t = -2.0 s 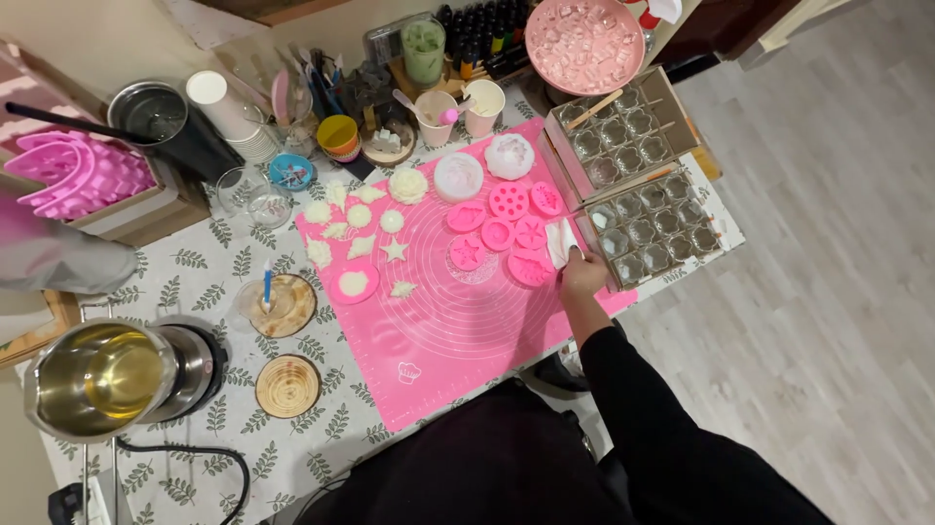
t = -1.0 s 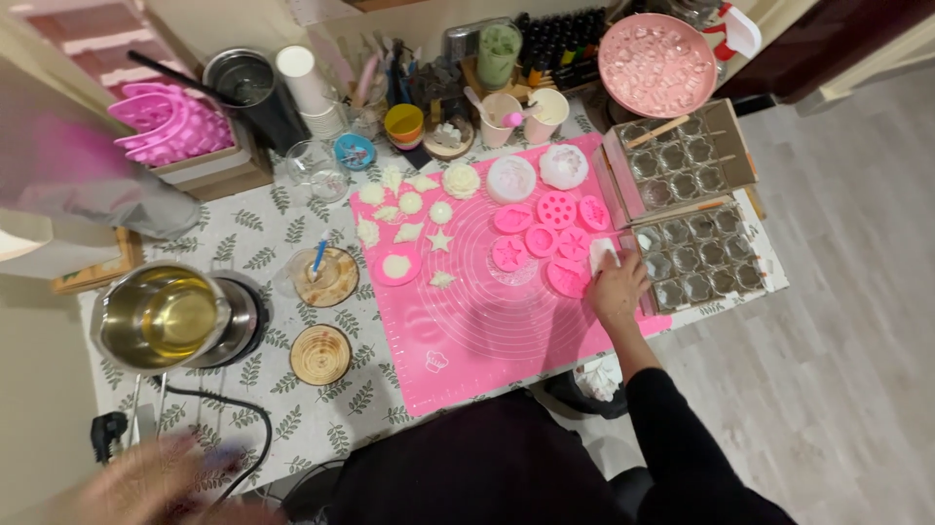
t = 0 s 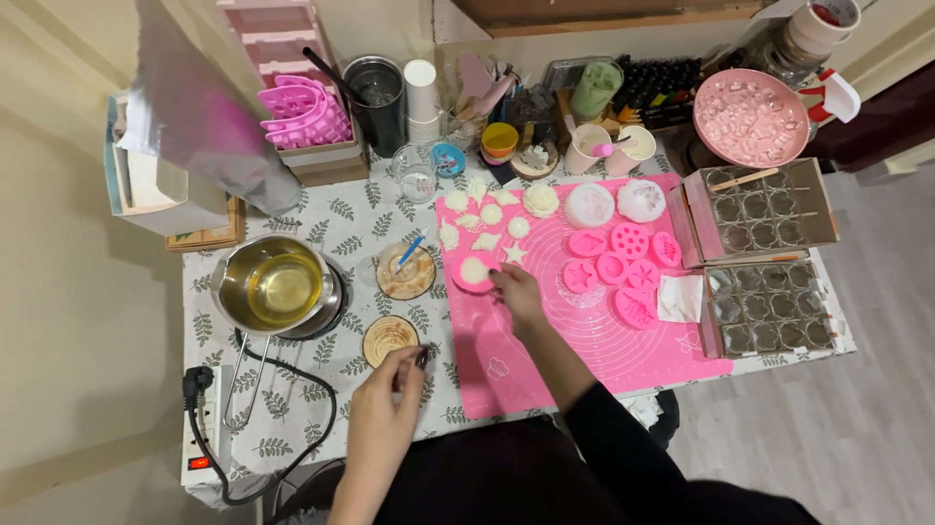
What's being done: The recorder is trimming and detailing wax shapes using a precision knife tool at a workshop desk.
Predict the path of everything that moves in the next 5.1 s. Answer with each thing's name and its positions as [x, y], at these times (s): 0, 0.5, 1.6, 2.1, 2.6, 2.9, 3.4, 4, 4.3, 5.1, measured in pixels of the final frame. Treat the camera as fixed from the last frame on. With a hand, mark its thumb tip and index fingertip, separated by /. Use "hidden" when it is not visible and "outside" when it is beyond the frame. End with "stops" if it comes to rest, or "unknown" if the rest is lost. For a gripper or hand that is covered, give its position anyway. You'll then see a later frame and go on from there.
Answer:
round pink silicone mold: [473, 273] [475, 296] [456, 295] [462, 299] [463, 281] [465, 285] [461, 288] [460, 303] stops
white wax flower: [473, 270] [472, 295] [451, 293] [458, 297] [458, 277] [459, 281] [460, 285] [456, 301] [461, 302] [465, 303]
left hand: [419, 370]/[417, 351] [440, 293]/[454, 285] [418, 274]/[439, 275] [431, 276]/[443, 275] [418, 277]/[448, 277] [421, 278]/[447, 279] [425, 280]/[452, 281] [417, 282]/[441, 301] [419, 283]/[446, 283] [422, 287]/[440, 287]
right hand: [492, 274]/[490, 269] [505, 313]/[499, 289] [489, 315]/[478, 317] [500, 312]/[479, 302] [506, 291]/[481, 285] [505, 293]/[475, 285] [505, 305]/[485, 297] [499, 295]/[477, 292] stops

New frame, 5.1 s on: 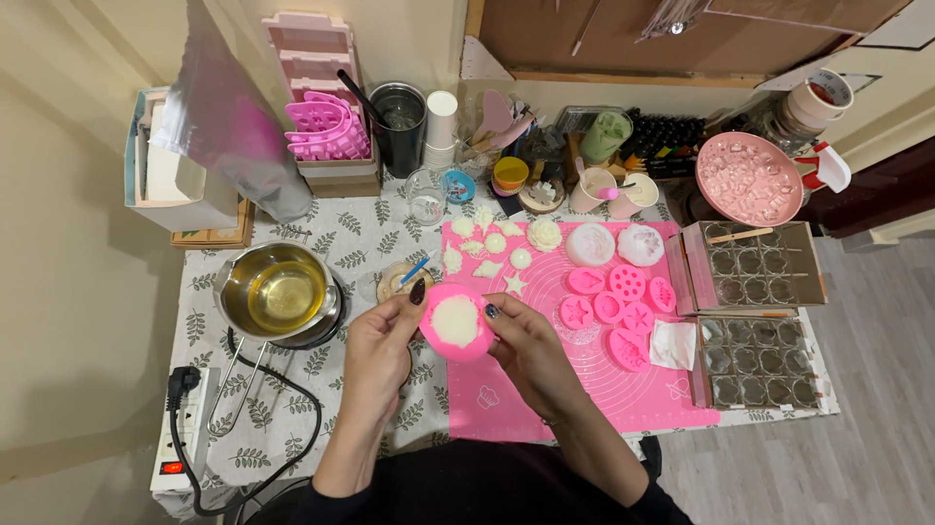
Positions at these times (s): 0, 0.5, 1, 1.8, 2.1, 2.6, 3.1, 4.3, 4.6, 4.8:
round pink silicone mold: [457, 322] [454, 304] [454, 304] [444, 307] [449, 301] [458, 293] [460, 304] [439, 306] [436, 307] [444, 306]
white wax flower: [456, 319] [451, 301] [452, 303] [441, 307] [444, 302] [455, 292] [457, 303] [439, 304] [446, 301] [455, 300]
left hand: [416, 299]/[433, 302] [421, 290]/[435, 284] [417, 291]/[438, 296] [400, 294]/[425, 301] [400, 294]/[424, 297] [416, 296]/[441, 290] [419, 303]/[441, 297] [407, 312]/[419, 318] [405, 308]/[415, 322] [412, 312]/[429, 307]
right hand: [491, 310]/[473, 308] [490, 297]/[469, 287] [488, 312]/[481, 274] [477, 315]/[466, 290] [482, 316]/[466, 291] [498, 303]/[477, 287] [487, 322]/[486, 301] [468, 324]/[465, 291] [470, 330]/[462, 291] [451, 332]/[465, 288]

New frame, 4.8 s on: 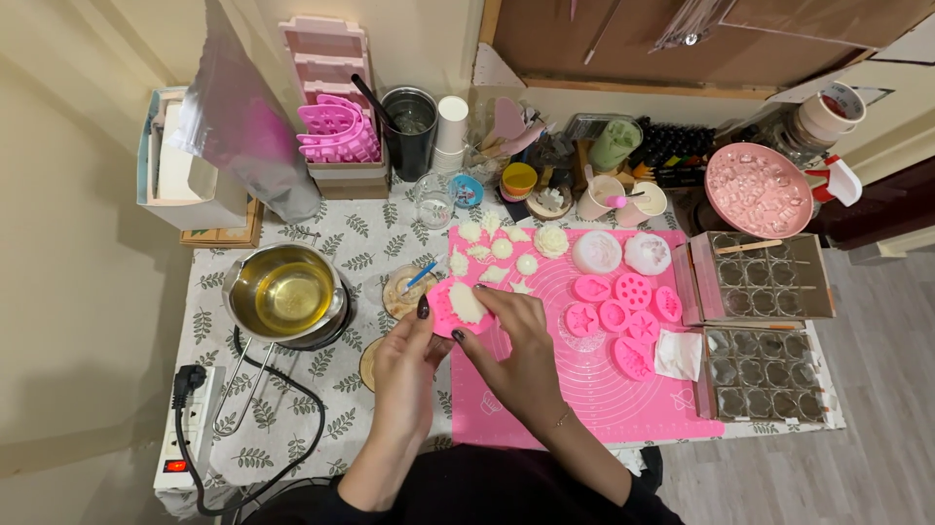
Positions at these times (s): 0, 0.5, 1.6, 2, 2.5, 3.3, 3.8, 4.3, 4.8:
round pink silicone mold: [454, 308] [450, 302] [394, 284] [404, 285] [393, 282] [379, 299] [390, 302] [468, 387] [188, 398]
white wax flower: [466, 302] [502, 282] [528, 297] [530, 295] [518, 296] [491, 291] [475, 282] [444, 278] [337, 290]
left hand: [422, 313]/[439, 308] [415, 310]/[429, 304] [357, 301]/[367, 291] [365, 298]/[381, 289] [353, 297]/[369, 293] [334, 301]/[355, 284] [346, 306]/[368, 294] [455, 372]/[426, 297] [145, 427]/[156, 416]
right hand: [462, 333]/[477, 290] [536, 280]/[505, 277] [539, 309]/[530, 299] [552, 298]/[529, 291] [546, 298]/[522, 296] [513, 301]/[499, 286] [501, 284]/[486, 276] [467, 289]/[457, 276] [347, 296]/[342, 286]

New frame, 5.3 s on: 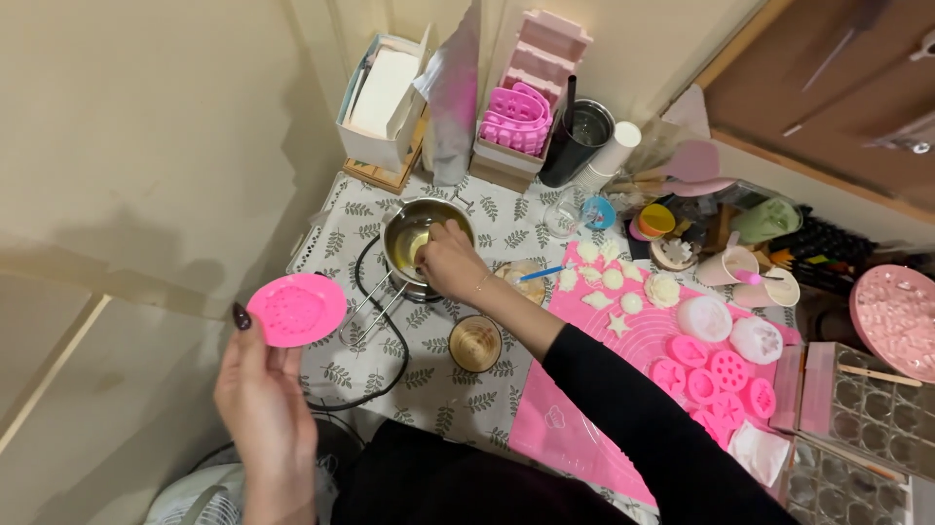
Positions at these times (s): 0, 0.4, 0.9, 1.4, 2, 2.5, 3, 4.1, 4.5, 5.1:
round pink silicone mold: [295, 309] [387, 300] [487, 313] [502, 316] [497, 323] [500, 323] [489, 323] [372, 301] [401, 289] [431, 289]
white wax flower: [418, 249] [438, 257] stops
left hand: [245, 322]/[266, 309] [341, 309]/[350, 295] [469, 311]/[461, 288] [484, 299]/[488, 276] [484, 305]/[486, 293] [490, 310]/[487, 295] [480, 315]/[472, 298] [347, 300]/[346, 282] [377, 289]/[378, 276] [414, 284]/[407, 269]
right hand: [426, 266]/[420, 264] [512, 279]/[501, 255] [526, 324]/[522, 296] [543, 326]/[538, 299] [529, 331]/[528, 303] [530, 328]/[529, 304] [525, 335]/[526, 297] [415, 280]/[414, 270] [430, 307]/[430, 281] [452, 313]/[455, 295]

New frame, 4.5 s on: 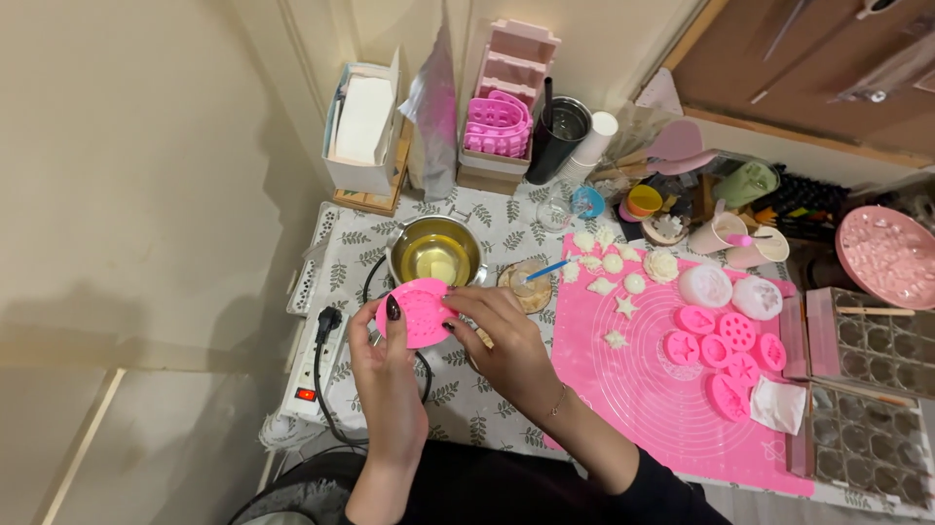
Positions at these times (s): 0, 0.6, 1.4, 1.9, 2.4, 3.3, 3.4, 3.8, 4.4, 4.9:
round pink silicone mold: [418, 312] [445, 306] [370, 327] [423, 325] [440, 314] [492, 310] [499, 310] [535, 312] [548, 327] [547, 327]
left hand: [393, 317]/[389, 303] [426, 305]/[416, 291] [344, 328]/[337, 315] [384, 323]/[402, 322] [403, 306]/[419, 317] [431, 296]/[446, 284] [454, 292]/[462, 281] [439, 291]/[444, 293] [523, 319]/[524, 298] [521, 320]/[525, 293]
right hand: [450, 326]/[447, 300] [471, 328]/[471, 309] [445, 267]/[439, 262] [436, 312]/[425, 290] [480, 304]/[466, 288] [525, 320]/[510, 289] [532, 321]/[519, 289] [564, 329]/[552, 300] [577, 327]/[567, 319] [588, 337]/[595, 308]

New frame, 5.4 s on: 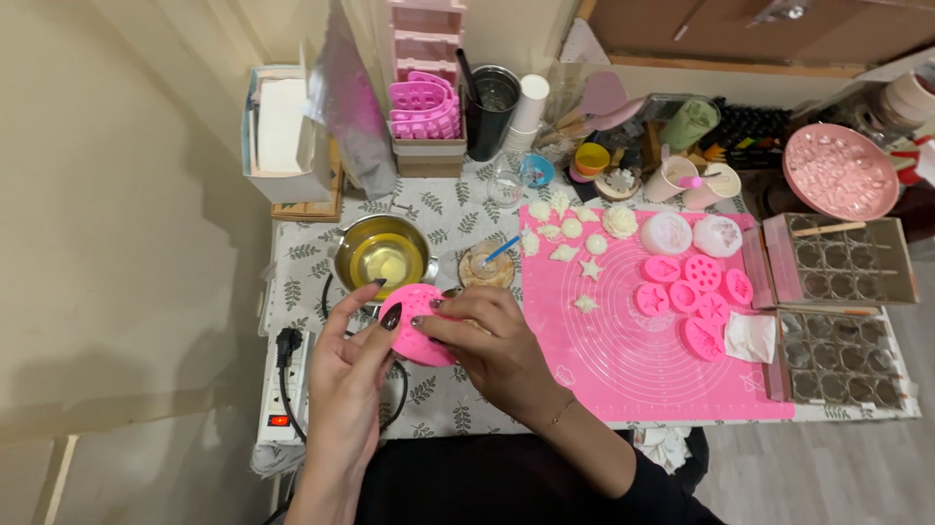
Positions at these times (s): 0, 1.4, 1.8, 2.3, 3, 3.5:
round pink silicone mold: [418, 324] [302, 328] [312, 317] [327, 303] [363, 255] [366, 251]
left hand: [391, 330]/[378, 292] [277, 363]/[268, 338] [301, 344]/[290, 316] [325, 325]/[304, 303] [358, 283]/[337, 262] [360, 275]/[343, 256]
right hand: [443, 346]/[422, 321] [364, 298]/[360, 287] [362, 339]/[339, 316] [365, 319]/[356, 304] [388, 267]/[386, 261] [393, 254]/[395, 244]

